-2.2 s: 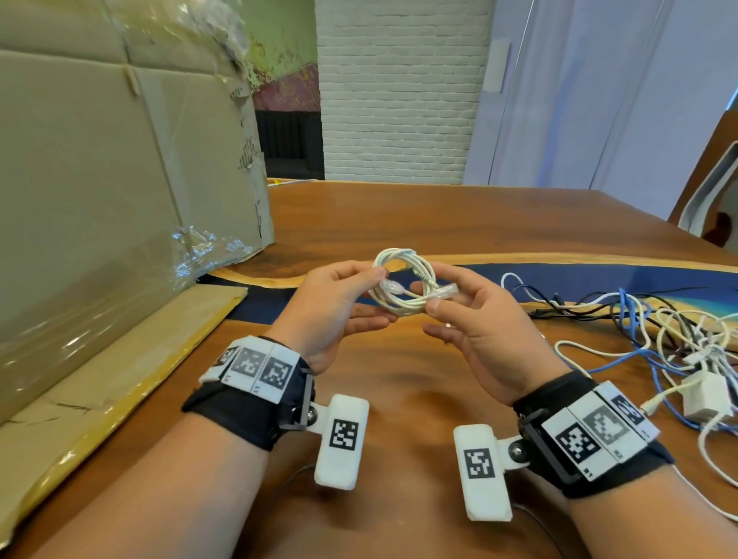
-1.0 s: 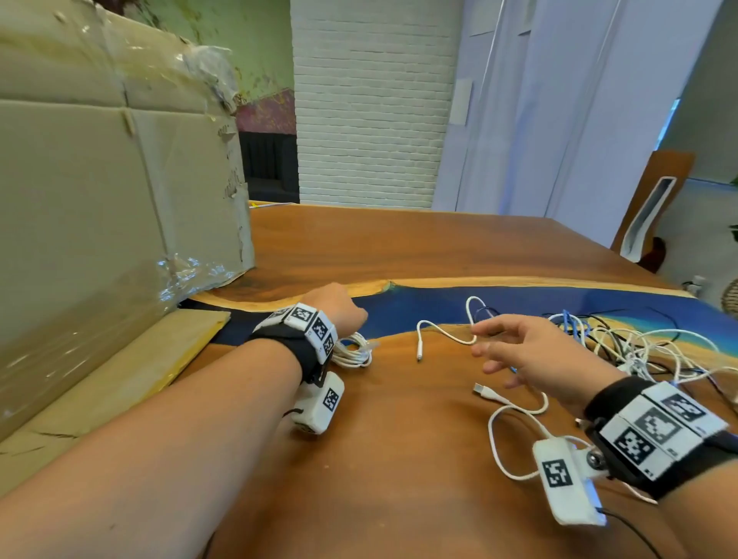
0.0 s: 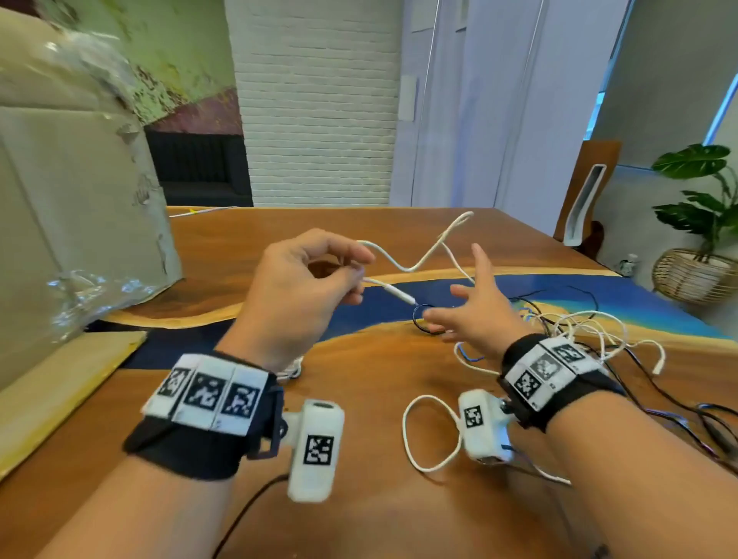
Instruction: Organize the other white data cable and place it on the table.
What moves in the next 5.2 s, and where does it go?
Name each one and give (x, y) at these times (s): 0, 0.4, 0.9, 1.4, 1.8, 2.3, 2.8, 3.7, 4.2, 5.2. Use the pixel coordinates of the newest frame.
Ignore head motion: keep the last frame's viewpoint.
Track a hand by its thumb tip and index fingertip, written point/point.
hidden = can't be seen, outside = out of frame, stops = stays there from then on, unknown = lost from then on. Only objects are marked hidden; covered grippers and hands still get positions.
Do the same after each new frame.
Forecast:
white data cable: (415, 263) (311, 305) (299, 388) (236, 411) (281, 347) (272, 364) (326, 312) (269, 437) (230, 419) (248, 395)
left hand: (355, 267)/(365, 263) (347, 296)/(354, 305) (372, 380)/(359, 398) (274, 289)/(287, 314) (323, 327)/(326, 352) (343, 331)/(353, 352) (311, 325)/(316, 320) (327, 383)/(341, 402) (284, 304)/(318, 310) (323, 337)/(351, 368)
right hand: (426, 312)/(467, 244) (352, 290)/(340, 339) (388, 316)/(347, 304) (361, 383)/(365, 337) (407, 313)/(402, 312) (358, 329)/(346, 316) (460, 307)/(450, 290) (347, 376)/(334, 338) (343, 378)/(349, 415) (356, 341)/(354, 358)

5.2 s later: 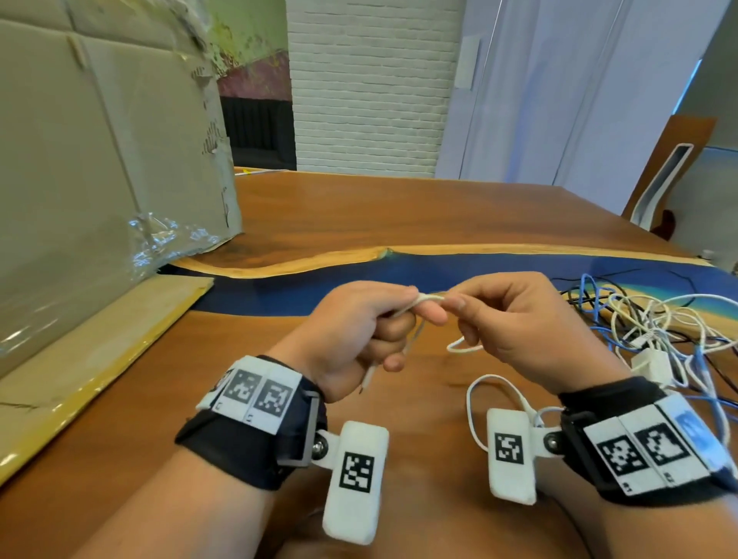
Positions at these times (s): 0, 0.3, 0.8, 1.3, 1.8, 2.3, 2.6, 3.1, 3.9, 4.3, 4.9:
white data cable: (415, 311) (413, 307) (380, 310) (417, 322) (382, 289) (415, 323) (424, 332) (387, 286) (431, 323) (428, 337) (409, 303)
left hand: (409, 290)/(441, 323) (405, 283)/(446, 298) (364, 269)/(381, 255) (414, 290)/(450, 326) (365, 246)/(386, 253) (424, 298)/(424, 343) (423, 294)/(410, 332) (358, 233)/(377, 236) (430, 317)/(436, 345) (428, 312)/(421, 355) (400, 273)/(400, 317)
right hand: (447, 296)/(441, 314) (450, 292)/(432, 297) (396, 360)/(382, 385) (453, 286)/(449, 309) (401, 338)/(385, 358) (436, 302)/(451, 326) (451, 292)/(459, 308) (431, 331)/(386, 327) (455, 321)/(449, 323) (449, 307)/(438, 299) (412, 312)/(401, 315)

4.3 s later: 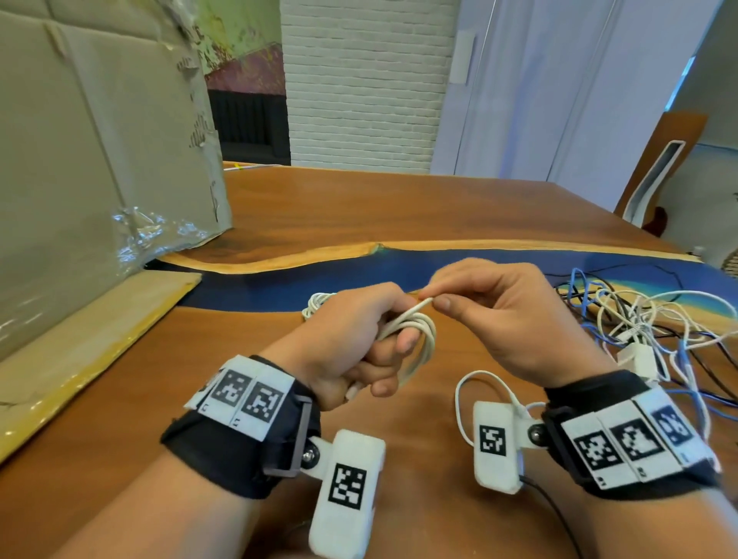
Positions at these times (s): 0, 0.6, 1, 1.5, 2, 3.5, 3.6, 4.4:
white data cable: (413, 332) (394, 298) (397, 306) (400, 298) (399, 299) (401, 282) (399, 281) (405, 277)
left hand: (413, 307)/(403, 350) (386, 268)/(385, 312) (392, 260)/(403, 303) (387, 259)/(394, 292) (386, 253)/(384, 295) (381, 272)/(408, 265) (378, 268)/(404, 263) (385, 267)/(402, 261)
right hand: (434, 302)/(423, 294) (398, 307)/(387, 310) (393, 307)/(393, 312) (402, 303)/(406, 289) (423, 285)/(419, 270) (414, 285)/(423, 266) (414, 284)/(427, 261) (428, 278)/(436, 250)

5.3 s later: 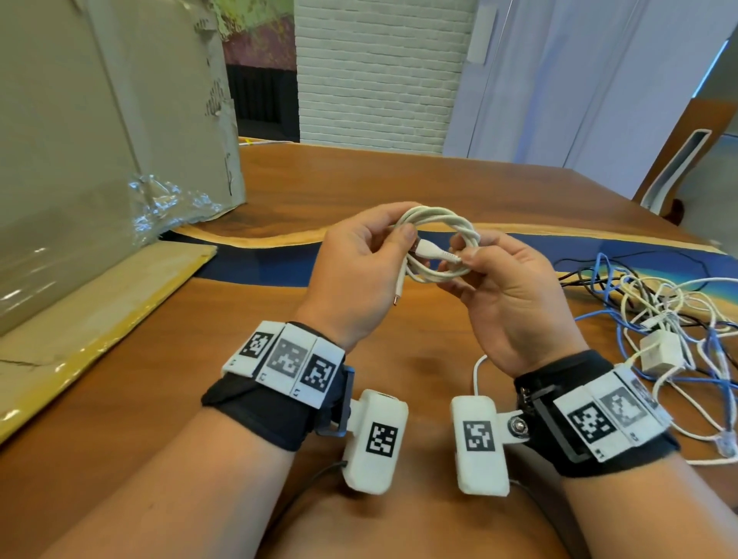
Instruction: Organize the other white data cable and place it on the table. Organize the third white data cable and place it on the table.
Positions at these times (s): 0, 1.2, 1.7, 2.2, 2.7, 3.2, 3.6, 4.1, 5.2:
white data cable: (436, 244) (421, 259) (434, 262) (363, 318) (384, 318) stops
white data cable: (477, 373) (477, 373) (477, 373) (477, 373) (477, 373) (477, 373) (605, 511) (489, 301) (495, 246)
left hand: (408, 231)/(427, 214) (401, 241)/(420, 239) (403, 252)/(413, 242) (358, 297)/(358, 292) (356, 281)/(353, 280) (531, 375)/(526, 357) (560, 444)/(558, 416) (466, 227)/(466, 237) (468, 253)/(494, 247)
right hand: (456, 254)/(458, 243) (435, 281)/(446, 260) (425, 294)/(429, 266) (469, 270)/(466, 244) (489, 260)/(484, 242) (576, 245)/(568, 234) (578, 240)/(564, 231) (507, 271)/(498, 253) (471, 270)/(480, 236)

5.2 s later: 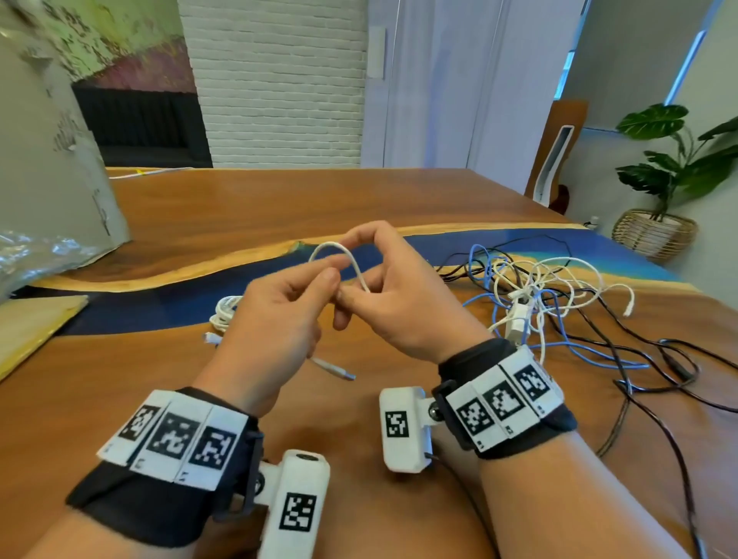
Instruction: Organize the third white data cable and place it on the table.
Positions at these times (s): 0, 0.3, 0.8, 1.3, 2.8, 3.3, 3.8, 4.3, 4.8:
white data cable: (340, 259) (316, 248) (294, 261) (348, 272) (438, 203) (373, 200) (432, 266) (355, 339) (355, 288)
left hand: (328, 268)/(353, 259) (341, 261)/(354, 257) (244, 212)/(248, 224) (364, 282)/(364, 277) (442, 235)/(442, 269) (379, 212)/(386, 246) (320, 278)/(330, 266) (285, 250)/(306, 238) (333, 271)/(338, 319)
right hand: (334, 284)/(338, 250) (325, 298)/(312, 214) (339, 296)/(320, 282) (404, 267)/(400, 265) (453, 239)/(452, 215) (483, 266)/(465, 236) (486, 270)/(480, 221) (491, 202)/(459, 234) (408, 236)/(402, 248)

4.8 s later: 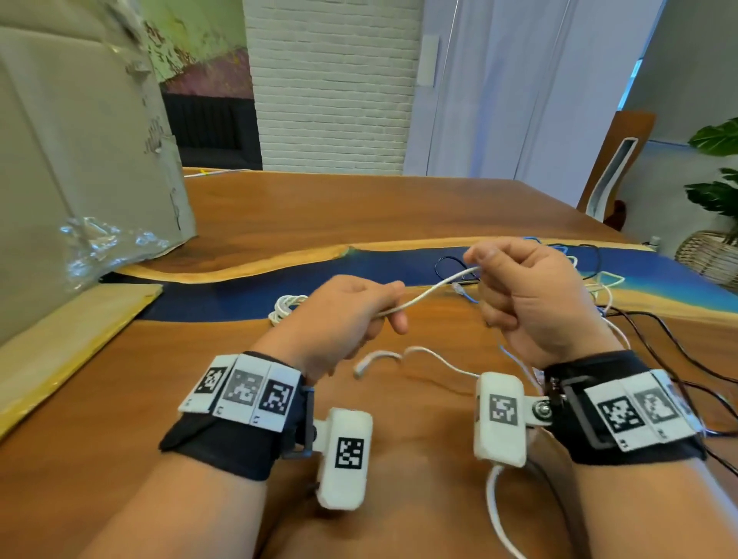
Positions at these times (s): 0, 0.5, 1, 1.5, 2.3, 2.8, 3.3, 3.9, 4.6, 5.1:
white data cable: (424, 300) (367, 300) (409, 325) (366, 294) (388, 296) (414, 320) (385, 295) (416, 324) (400, 302) (407, 295)
left hand: (400, 281)/(403, 328) (354, 245)/(367, 228) (409, 307)/(431, 352) (351, 251)/(372, 239) (378, 257)/(411, 247) (403, 317)/(436, 336) (365, 249)/(393, 243) (426, 312)/(438, 346) (380, 249)/(390, 295) (390, 249)/(400, 293)
right hand: (477, 251)/(470, 263) (380, 337)/(396, 376) (426, 312)/(433, 319) (394, 349)/(381, 364) (428, 303)/(401, 288) (440, 293)/(457, 304) (394, 333)/(416, 368) (421, 310)/(427, 321) (414, 299)/(388, 296) (393, 300)/(405, 311)

